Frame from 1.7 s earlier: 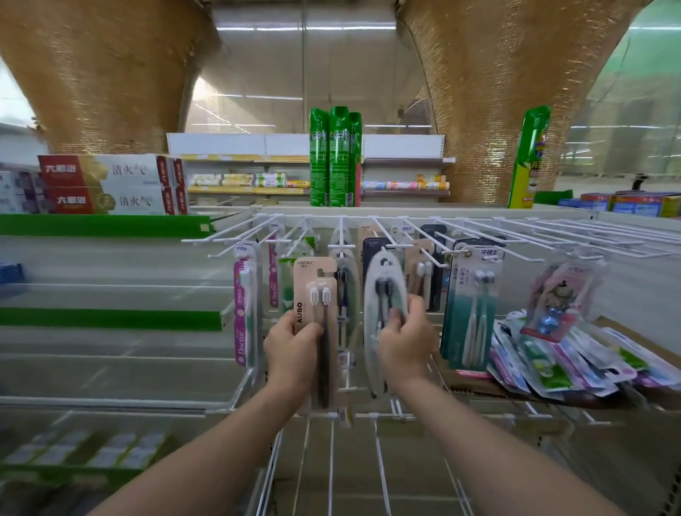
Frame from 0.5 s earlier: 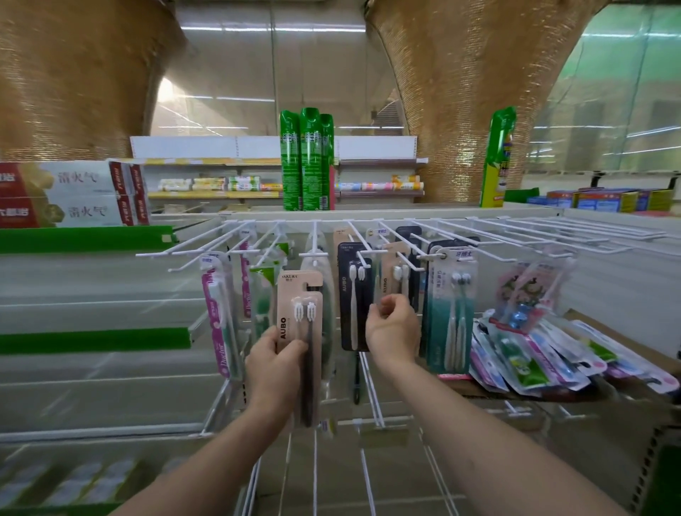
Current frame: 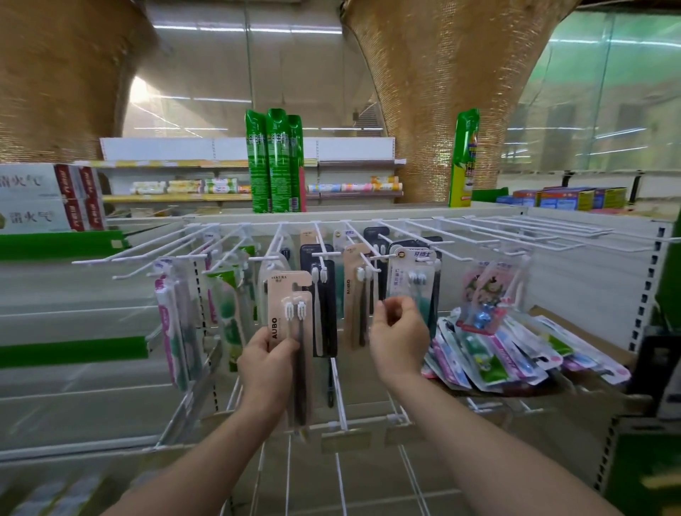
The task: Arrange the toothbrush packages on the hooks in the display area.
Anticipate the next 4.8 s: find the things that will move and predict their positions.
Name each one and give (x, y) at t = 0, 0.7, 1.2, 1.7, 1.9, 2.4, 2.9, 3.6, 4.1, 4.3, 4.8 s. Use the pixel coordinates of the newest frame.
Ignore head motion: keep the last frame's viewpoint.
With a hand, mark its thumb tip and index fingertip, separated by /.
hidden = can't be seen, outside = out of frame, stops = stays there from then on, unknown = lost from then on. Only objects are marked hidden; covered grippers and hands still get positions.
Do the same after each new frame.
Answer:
beige AUBO toothbrush pack: (292, 347) (309, 351) (294, 353) (283, 351) (283, 350) (296, 355) (292, 363) (258, 367) (261, 363) (266, 357) (310, 337)
beige AUBO toothbrush pack: (359, 295) (359, 295) (359, 295) (359, 295) (357, 291) (358, 316) (372, 343) (309, 333) (319, 338) (322, 317) hidden
teal and white toothbrush pack: (411, 296) (409, 312) (412, 298) stops
left hand: (294, 337)/(295, 342) (306, 343)/(311, 346) (292, 348)/(292, 353) (285, 348)/(281, 349) (286, 347)/(283, 348) (299, 351)/(298, 353) (293, 359)/(290, 368) (264, 358)/(266, 360) (262, 356)/(264, 357) (272, 348)/(271, 352) (311, 326)/(317, 319)
right hand: (381, 300)/(383, 306) (406, 302)/(419, 299) (407, 296)/(432, 285) (334, 294)/(368, 276) (342, 283)/(370, 277) (364, 298)/(360, 300) (379, 324)/(375, 328) (320, 315)/(313, 312) (328, 303)/(320, 312) (330, 303)/(331, 302) (364, 317)/(373, 306)

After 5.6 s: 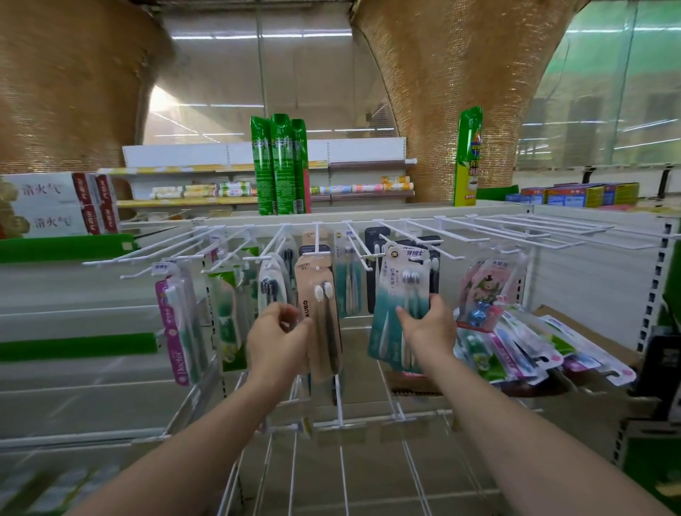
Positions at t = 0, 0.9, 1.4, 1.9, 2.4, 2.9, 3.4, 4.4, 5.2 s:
teal and white toothbrush pack: (401, 307) (364, 329) (366, 309) (361, 306) (361, 306) (361, 306) hidden hidden hidden
teal and white toothbrush pack: hidden (407, 293) (407, 293) (407, 293) (415, 303) (414, 342) (374, 328) (364, 310) (364, 310)
left hand: (309, 318)/(303, 314) (328, 328)/(331, 325) (326, 332)/(329, 332) (339, 328)/(342, 326) (346, 328)/(348, 327) (360, 333)/(362, 334) (314, 338)/(318, 343) (341, 337)/(345, 338) (364, 335)/(370, 334)
right hand: (392, 305)/(413, 303) (361, 319)/(362, 309) (365, 305)/(376, 295) (403, 288)/(428, 288) (411, 299)/(417, 296) (410, 313)/(413, 308) (379, 309)/(380, 307) (410, 289)/(426, 289) (435, 285)/(440, 283)

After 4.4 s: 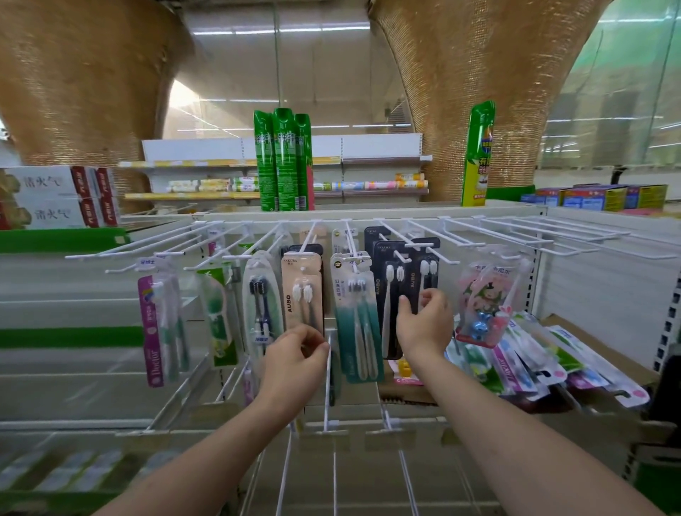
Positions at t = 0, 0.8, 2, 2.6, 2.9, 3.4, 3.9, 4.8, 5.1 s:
beige AUBO toothbrush pack: (303, 309) (303, 309) (303, 309) (303, 309) (303, 309) (303, 309) (303, 309) (303, 309) (296, 321)
black AUBO toothbrush pack: (428, 279) (430, 294) (402, 349) (399, 312) (386, 303) stops
left hand: (325, 341)/(329, 343) (349, 341)/(355, 339) (349, 346)/(353, 345) (319, 332)/(324, 331) (314, 324)/(317, 324) (263, 326)/(265, 326) (156, 339)/(156, 336) (230, 331)/(233, 325) (233, 331)/(235, 324)
right hand: (403, 293)/(420, 293) (431, 290)/(437, 287) (417, 321)/(412, 314) (408, 295)/(405, 291) (370, 298)/(374, 292) (263, 320)/(268, 311) (191, 331)/(201, 318) (291, 301)/(324, 289) (302, 306)/(303, 307)

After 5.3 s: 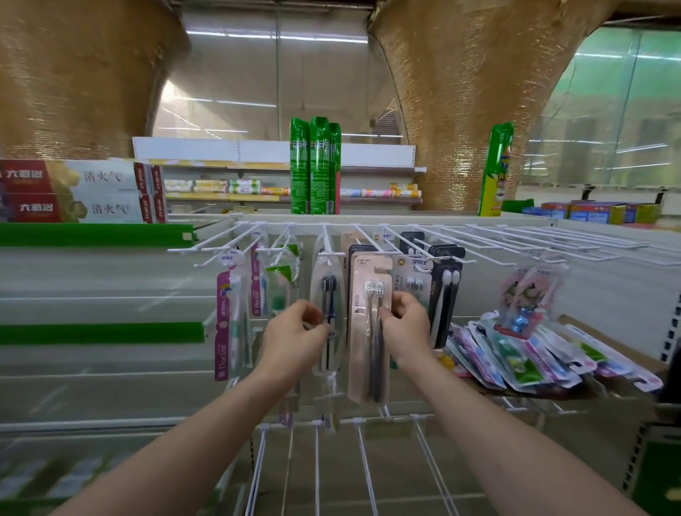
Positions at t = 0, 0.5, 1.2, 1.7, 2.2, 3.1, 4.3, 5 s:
beige AUBO toothbrush pack: (370, 328) (359, 349) (309, 346) (296, 348) (300, 350) (275, 336) (279, 322) (309, 346)
beige AUBO toothbrush pack: hidden (371, 264) (371, 307) (363, 313) (372, 330) (321, 328) (332, 303) (332, 303)
black AUBO toothbrush pack: hidden (355, 278) (355, 278) (355, 278) (355, 278) (355, 278) (361, 290) (376, 329)
left hand: (325, 320)/(323, 314) (348, 314)/(341, 309) (312, 323)/(309, 308) (299, 320)/(291, 301) (302, 328)/(296, 305) (281, 321)/(276, 303) (284, 303)/(279, 282) (311, 331)/(309, 312)
right hand: (381, 307)/(378, 297) (370, 325)/(365, 316) (359, 304)/(376, 291) (358, 295)/(374, 291) (374, 306)/(372, 304) (321, 297)/(316, 290) (357, 296)/(365, 292) (382, 324)/(396, 293)

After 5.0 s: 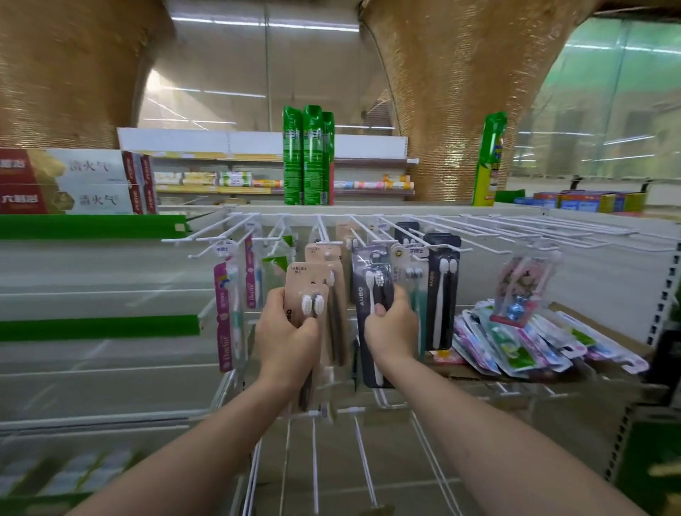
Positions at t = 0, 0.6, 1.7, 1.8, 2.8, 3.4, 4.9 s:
beige AUBO toothbrush pack: (308, 336) (370, 340) (374, 339) (358, 341) (292, 346) (321, 343) (367, 292)
beige AUBO toothbrush pack: (332, 293) (332, 293) (332, 293) (332, 293) (331, 319) (372, 314) hidden
black AUBO toothbrush pack: (376, 317) (441, 325) (447, 285) stops
left hand: (309, 321)/(308, 302) (375, 324)/(372, 306) (378, 321)/(377, 307) (362, 323)/(359, 311) (294, 327)/(291, 310) (323, 326)/(320, 311) (362, 288)/(353, 278)
right hand: (379, 313)/(393, 282) (449, 318)/(448, 299) (450, 287)/(466, 278) (433, 287)/(448, 280) (335, 302)/(333, 291) (374, 298)/(375, 289) (422, 306)/(427, 306)

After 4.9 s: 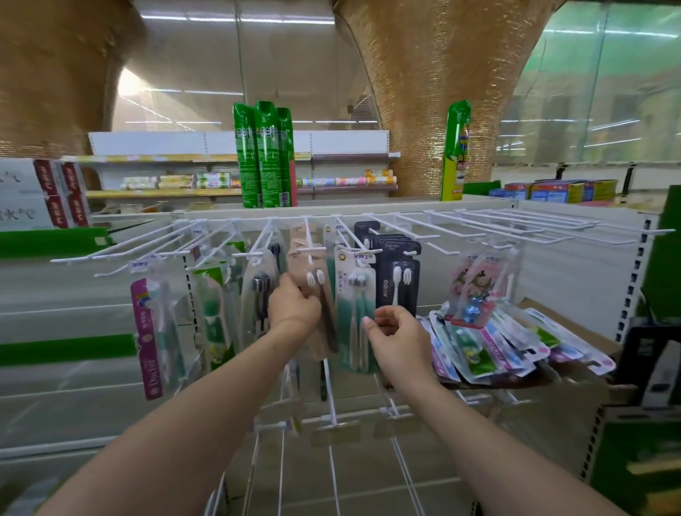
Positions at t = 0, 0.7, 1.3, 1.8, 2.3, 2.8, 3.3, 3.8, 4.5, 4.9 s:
pink children's toothbrush pack: (480, 286) (480, 286) (480, 286) (483, 285) (499, 282) (505, 288) (457, 289) (439, 281) stops
pink children's toothbrush pack: hidden hidden hidden hidden hidden hidden (494, 266) (494, 266) (501, 284) (494, 301)
left hand: (306, 298)/(297, 287) (323, 318)/(310, 295) (423, 317)/(420, 296) (455, 304)/(446, 282) (450, 298)/(443, 281) (445, 296)/(443, 282) (433, 296)/(433, 285) (441, 299)/(441, 290) (448, 300)/(446, 290) (435, 308)/(434, 299)
right hand: (366, 316)/(373, 315) (380, 321)/(386, 313) (463, 310)/(472, 303) (476, 292)/(498, 287) (494, 291)/(500, 283) (501, 297)/(507, 295) (457, 294)/(459, 286) (450, 292)/(459, 291) (485, 282)/(492, 280) (480, 301)/(485, 296)

